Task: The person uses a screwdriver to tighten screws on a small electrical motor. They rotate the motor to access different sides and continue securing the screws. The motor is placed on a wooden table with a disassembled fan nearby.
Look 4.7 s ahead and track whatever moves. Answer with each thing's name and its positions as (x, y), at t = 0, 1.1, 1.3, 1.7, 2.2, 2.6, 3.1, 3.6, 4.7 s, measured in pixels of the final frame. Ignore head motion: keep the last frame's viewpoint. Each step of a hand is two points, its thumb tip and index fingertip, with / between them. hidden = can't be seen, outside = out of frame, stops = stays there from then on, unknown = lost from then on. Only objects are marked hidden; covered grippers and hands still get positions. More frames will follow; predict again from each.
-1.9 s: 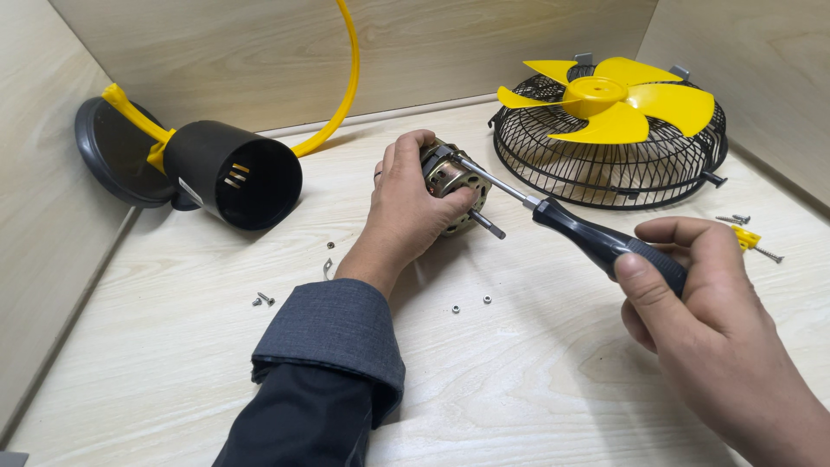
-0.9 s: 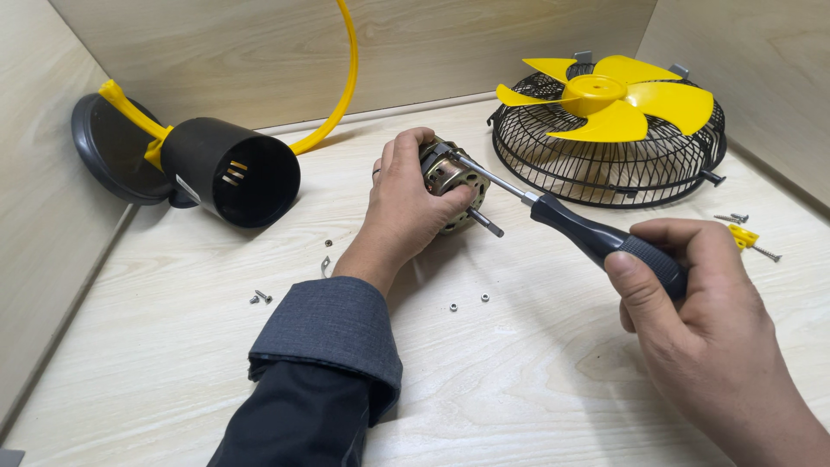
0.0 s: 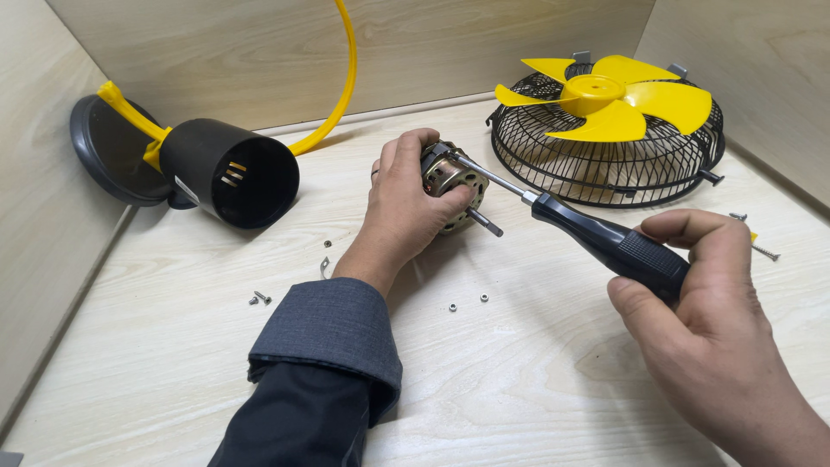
black-handled screwdriver: (571, 222) (571, 220) (570, 220) (567, 226) (563, 231) (568, 228) (558, 240) (565, 234) (569, 222)
right hand: (621, 280)/(659, 231) (636, 256)/(641, 253) (619, 272)/(656, 237) (626, 267)/(633, 261) (623, 278)/(630, 274) (621, 273)/(649, 253) (605, 294)/(636, 265) (612, 289)/(645, 231) (613, 269)/(651, 242)

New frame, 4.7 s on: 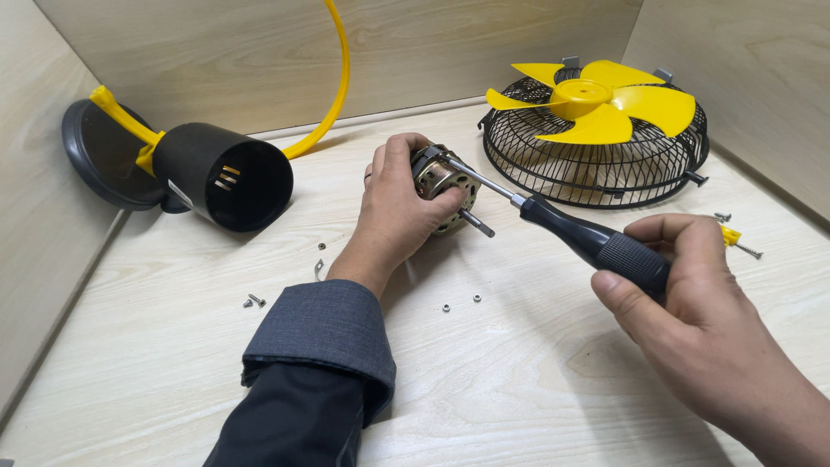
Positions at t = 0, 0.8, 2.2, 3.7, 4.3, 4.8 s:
right hand: (602, 268)/(638, 242) (630, 229)/(631, 226) (619, 253)/(636, 221) (616, 256)/(654, 213) (620, 252)/(657, 230) (615, 259)/(647, 231)

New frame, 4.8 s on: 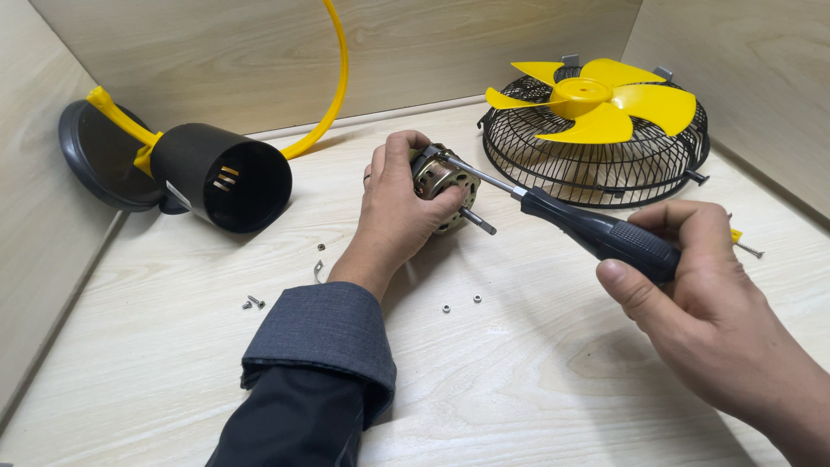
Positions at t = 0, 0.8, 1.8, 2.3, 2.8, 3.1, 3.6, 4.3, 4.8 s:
small metal electric motor: (446, 188) (447, 188) (439, 183) (436, 180) (432, 181) stops
black-handled screwdriver: (562, 215) (562, 220) (560, 243) (548, 243) (536, 241) (537, 242) (553, 241) (552, 260) (542, 264)
left hand: (465, 196)/(432, 146) (467, 195)/(429, 144) (466, 197)/(432, 148) (462, 195)/(424, 145) (463, 190)/(438, 148) (464, 189)/(445, 160) (459, 185)/(441, 163) (451, 178)/(438, 161) (439, 178)/(426, 162)
right hand: (617, 258)/(648, 230) (615, 257)/(637, 253) (605, 298)/(634, 278) (596, 291)/(618, 282) (580, 284)/(599, 279) (586, 279)/(594, 278) (611, 284)/(621, 277) (598, 300)/(631, 279) (570, 300)/(592, 273)

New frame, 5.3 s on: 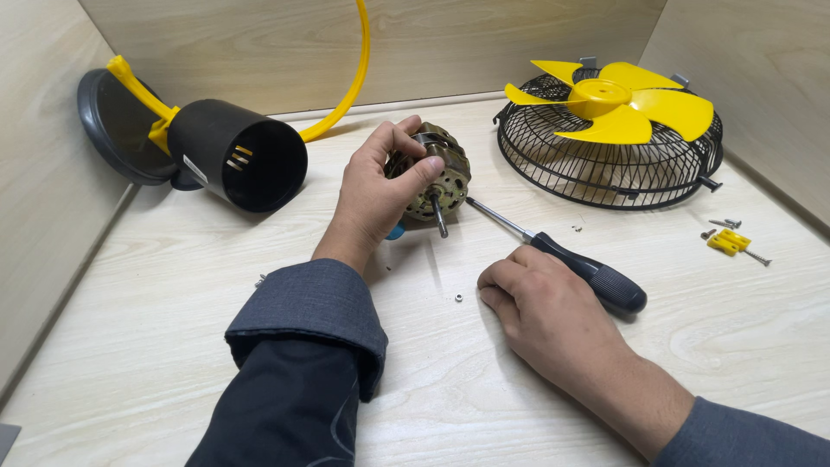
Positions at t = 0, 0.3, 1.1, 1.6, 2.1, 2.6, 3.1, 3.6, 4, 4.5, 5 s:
small metal electric motor: (431, 173) (435, 174) (452, 190) (457, 201) (455, 193) (455, 194) (431, 188) (427, 182) (423, 180) stops
left hand: (438, 160)/(426, 157) (436, 143)/(432, 154) (462, 184)/(456, 162) (449, 199)/(422, 189) (471, 213)/(439, 215) (476, 219)/(430, 199) (447, 207)/(415, 198) (450, 204)/(413, 193) (451, 202)/(414, 190) (447, 198)/(412, 190) (442, 203)/(407, 193)
right hand: (480, 296)/(485, 287) (489, 293)/(498, 288) (490, 185)/(485, 191) (481, 223)/(489, 227) (501, 200)/(498, 196) (501, 195)/(497, 186) (493, 213)/(492, 204) (457, 185)/(461, 174) (456, 184)/(458, 172) (451, 180)/(452, 172) (457, 182)/(456, 160)

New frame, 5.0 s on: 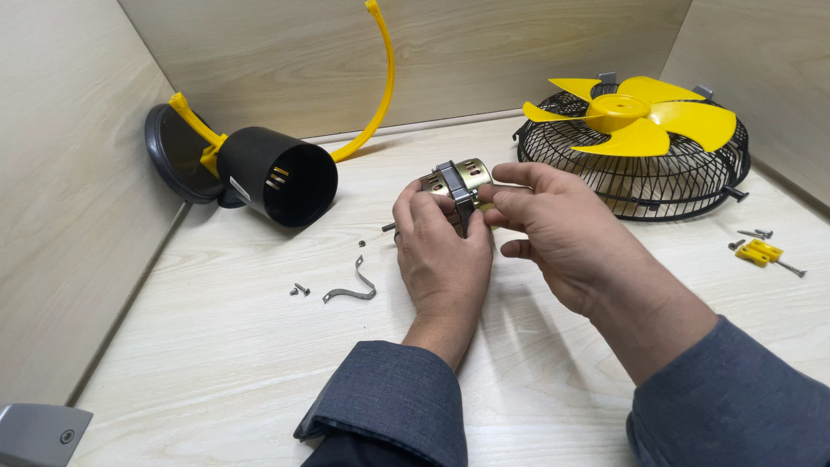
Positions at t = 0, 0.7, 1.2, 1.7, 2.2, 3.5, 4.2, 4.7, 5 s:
right hand: (497, 196)/(494, 175) (516, 207)/(520, 192) (509, 198)/(508, 181) (506, 197)/(507, 180) (477, 222)/(482, 194) (484, 218)/(476, 196) (484, 215)/(476, 194) (486, 218)/(477, 198) (485, 214)/(480, 191)

